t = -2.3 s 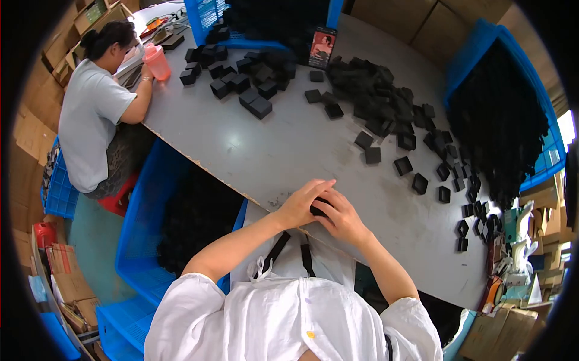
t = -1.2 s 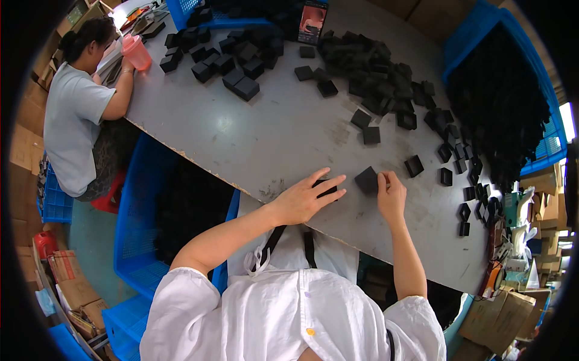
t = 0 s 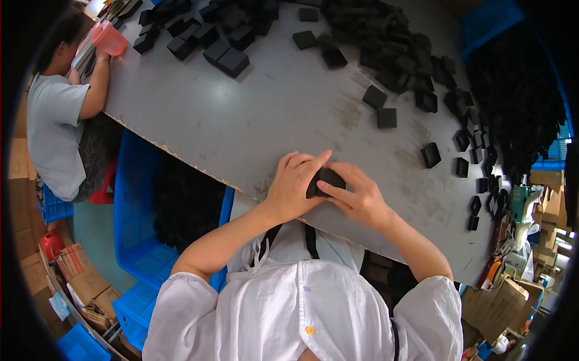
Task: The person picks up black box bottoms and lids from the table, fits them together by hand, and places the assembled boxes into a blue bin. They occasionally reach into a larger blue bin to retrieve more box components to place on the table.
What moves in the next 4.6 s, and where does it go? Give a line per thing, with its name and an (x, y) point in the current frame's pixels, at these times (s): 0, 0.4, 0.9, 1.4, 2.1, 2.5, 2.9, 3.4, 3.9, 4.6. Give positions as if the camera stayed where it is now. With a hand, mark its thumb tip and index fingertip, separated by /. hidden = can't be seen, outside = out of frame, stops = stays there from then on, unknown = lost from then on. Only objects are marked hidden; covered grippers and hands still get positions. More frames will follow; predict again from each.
black box bottom: (317, 184) (319, 186) (311, 187) (208, 243) hidden hidden hidden hidden hidden hidden
black box lid: (331, 180) (328, 186) (315, 194) (204, 259) hidden hidden hidden hidden hidden hidden
black box bottom: (233, 62) (233, 62) (233, 62) (233, 62) (264, 113) (302, 179) (329, 192) (329, 185) (326, 184) (317, 186)
black box lid: (431, 155) (431, 155) (431, 155) (431, 155) (431, 155) (431, 155) (431, 155) (405, 169) (370, 169) (332, 182)
black foam insert: (386, 118) (386, 118) (386, 118) (386, 118) (344, 121) (354, 139) (335, 187) hidden hidden hidden
black box bottom: (217, 53) (217, 53) (217, 53) (217, 53) (249, 85) stops
left hand: (327, 196)/(332, 154) (326, 196)/(336, 163) (323, 200)/(326, 159) (234, 209)/(254, 145) (264, 128)/(274, 107) (303, 197)/(298, 184) (328, 205)/(345, 169) (325, 204)/(347, 187) (327, 201)/(328, 156) (329, 199)/(332, 153)
right hand: (331, 200)/(322, 186) (326, 211)/(324, 176) (329, 163)/(327, 139) (361, 146)/(387, 121) (343, 130)/(356, 106) (367, 135)/(366, 126) (348, 173)/(350, 168) (414, 165)/(414, 167) (368, 182)/(372, 158) (336, 200)/(327, 180)

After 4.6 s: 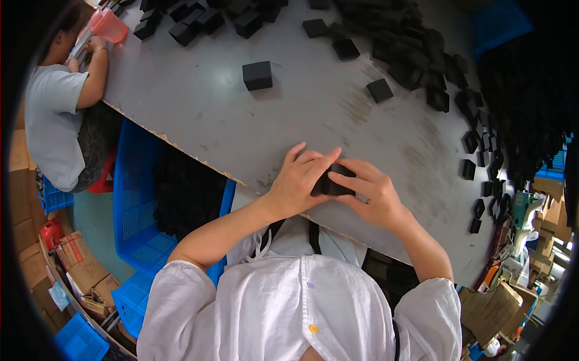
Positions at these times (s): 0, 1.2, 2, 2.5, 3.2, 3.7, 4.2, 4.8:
black box bottom: (257, 75) (257, 76) (311, 147) (312, 164) (334, 174) (333, 167) (333, 166) (324, 170)
black foam insert: (379, 90) (375, 84) (369, 124) (361, 144) hidden hidden hidden hidden
black box lid: hidden (439, 99) (439, 99) (439, 99) (439, 99) (392, 151) (371, 161) (341, 169)
left hand: (335, 196)/(341, 149) (269, 95)/(260, 52) (322, 177)/(334, 145) (328, 183)/(320, 166) (340, 195)/(360, 156) (332, 191)/(348, 183) (333, 186)/(337, 138) (337, 183)/(341, 138)
right hand: (342, 198)/(335, 177) (368, 101)/(376, 84) (386, 124)/(387, 115) (363, 163)/(369, 144) (408, 134)/(408, 116) (406, 148)/(408, 141) (371, 177)/(376, 154) (344, 187)/(337, 173)

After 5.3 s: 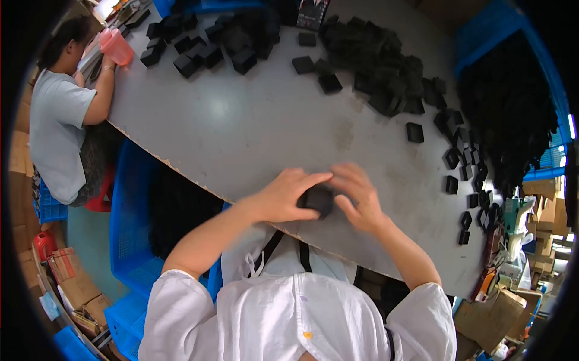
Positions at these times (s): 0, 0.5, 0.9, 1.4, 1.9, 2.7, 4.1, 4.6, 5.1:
black box bottom: (244, 60) (263, 68) (272, 116) (322, 210) (328, 207) (314, 213) (314, 213) (329, 213) (330, 212)
black foam insert: hidden (375, 129) (373, 140) (324, 207) hidden hidden hidden hidden hidden
black box lid: (414, 133) (414, 133) (414, 133) (414, 133) (403, 143) (370, 204) (370, 204) (366, 204) (376, 195)
left hand: (306, 213)/(324, 175) (266, 82)/(264, 56) (283, 132)/(286, 103) (328, 219)/(338, 177) (324, 220)/(344, 205) (321, 222)/(327, 181) (321, 223)/(329, 183) (324, 226)/(334, 187) (325, 222)/(335, 184)
right hand: (340, 192)/(338, 176) (380, 129)/(390, 112) (375, 145)/(383, 135) (333, 213)/(333, 192) (402, 151)/(408, 150) (326, 222)/(323, 209) (322, 233)/(325, 204) (364, 212)/(368, 203) (380, 197)/(390, 186)

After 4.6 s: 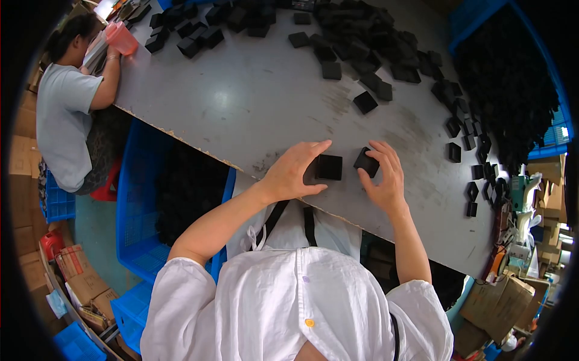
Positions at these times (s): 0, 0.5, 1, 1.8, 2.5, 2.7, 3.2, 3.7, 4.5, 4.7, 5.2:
black box bottom: (328, 167) (329, 166) (315, 165) (300, 176) hidden hidden hidden hidden hidden hidden hidden
black box lid: (366, 162) (377, 155) (331, 164) (306, 176) hidden hidden hidden hidden hidden hidden hidden
black foam insert: (365, 102) (365, 102) (365, 102) (365, 102) (357, 102) (356, 106) (353, 106) (325, 135) hidden hidden hidden
black box bottom: hidden hidden hidden hidden hidden (176, 15) (207, 9) (294, 144) (319, 174) (317, 164) (314, 162)
black box lid: (454, 153) (454, 153) (454, 153) (454, 153) (454, 153) (454, 153) (454, 153) (454, 153) (426, 144) (386, 151) (361, 157)
left hand: (325, 184)/(332, 141) (326, 181)/(332, 137) (326, 179)/(326, 132) (291, 188)/(311, 153) (173, 7)/(152, 8) (185, 15)/(177, 16) (213, 14)/(216, 6) (303, 163)/(309, 120) (320, 189)/(343, 166) (314, 187)/(335, 166) (316, 182)/(311, 132)
right hand: (365, 170)/(368, 159) (381, 156)/(390, 145) (337, 181)/(329, 162) (334, 176)/(330, 150) (347, 114)/(355, 92) (346, 117)/(353, 98) (351, 110)/(352, 89) (325, 148)/(326, 127) (421, 151)/(423, 147) (391, 155)/(391, 147) (359, 164)/(366, 141)

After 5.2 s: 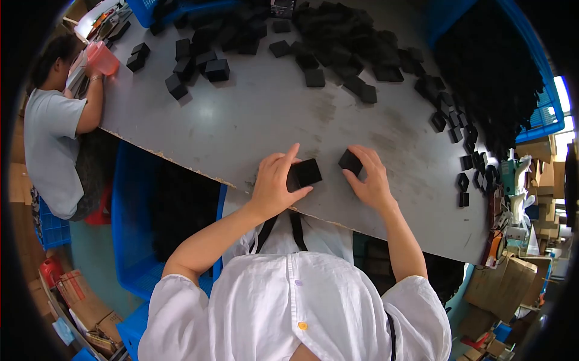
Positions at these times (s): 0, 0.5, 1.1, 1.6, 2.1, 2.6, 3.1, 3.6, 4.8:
black box bottom: (306, 172) (299, 175) (215, 209) hidden hidden hidden hidden hidden hidden
black box lid: (351, 162) (311, 171) (215, 209) hidden hidden hidden hidden hidden hidden
black box bottom: (217, 69) (217, 69) (217, 69) (262, 124) (308, 155) (312, 153) (310, 153) (307, 159) (229, 188)
black foam insert: (368, 94) (368, 94) (368, 94) (363, 111) (315, 150) hidden hidden hidden hidden
black box lid: hidden hidden hidden hidden hidden (404, 75) (381, 139) (376, 154) (228, 188)
black box bottom: (206, 60) (206, 60) (206, 60) (232, 87) (243, 89) stops
left hand: (309, 192)/(300, 144) (311, 187)/(306, 140) (236, 154)/(257, 102) (262, 119)/(265, 98) (313, 170)/(321, 125) (316, 169)/(325, 136) (316, 169)/(311, 126) (309, 177)/(304, 131) (244, 169)/(259, 105)
right hand: (350, 170)/(355, 147) (316, 187)/(303, 166) (351, 121)/(356, 99) (372, 108)/(374, 103) (319, 146)/(320, 140) (396, 86)/(399, 77) (389, 123)/(390, 134) (376, 157)/(383, 140) (336, 122)/(348, 97)

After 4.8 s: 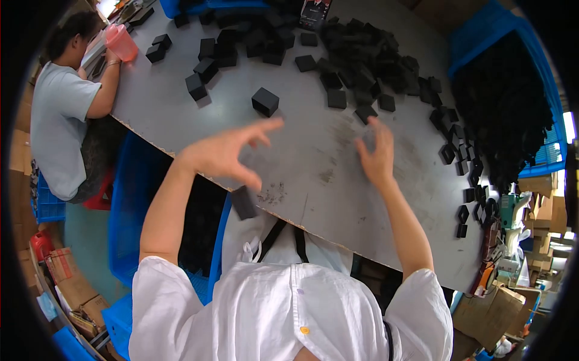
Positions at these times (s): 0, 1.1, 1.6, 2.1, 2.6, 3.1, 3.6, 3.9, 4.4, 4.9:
black box bottom: (265, 101) (316, 174) (314, 171) (310, 169) (301, 171) (261, 191) hidden hidden hidden hidden
black box lid: hidden hidden (347, 88) (345, 157) (314, 168) (261, 191) hidden hidden hidden hidden
black box bottom: (196, 87) (196, 87) (196, 87) (196, 87) (196, 87) (196, 87) (258, 138) (314, 185) (327, 188) (326, 188)
black foam insert: (337, 98) (337, 98) (337, 98) (337, 98) (337, 98) (337, 98) (333, 141) (323, 182) hidden hidden
black box lid: hidden hidden hidden hidden hidden hidden hidden hidden (448, 150) (378, 164)
left hand: (261, 186)/(282, 123) (315, 188)/(323, 151) (313, 186)/(323, 168) (312, 185)/(314, 144) (314, 182)/(312, 141) (260, 182)/(273, 137) (263, 148)/(265, 111) (319, 199)/(328, 149) (325, 201)/(339, 171) (325, 199)/(336, 170)
right hand: (353, 147)/(367, 124) (343, 117)/(338, 109) (347, 103)/(338, 78) (346, 173)/(345, 149) (321, 184)/(309, 170) (313, 157)/(314, 136) (340, 129)/(343, 121) (328, 163)/(330, 158) (438, 146)/(448, 149) (394, 160)/(394, 162)

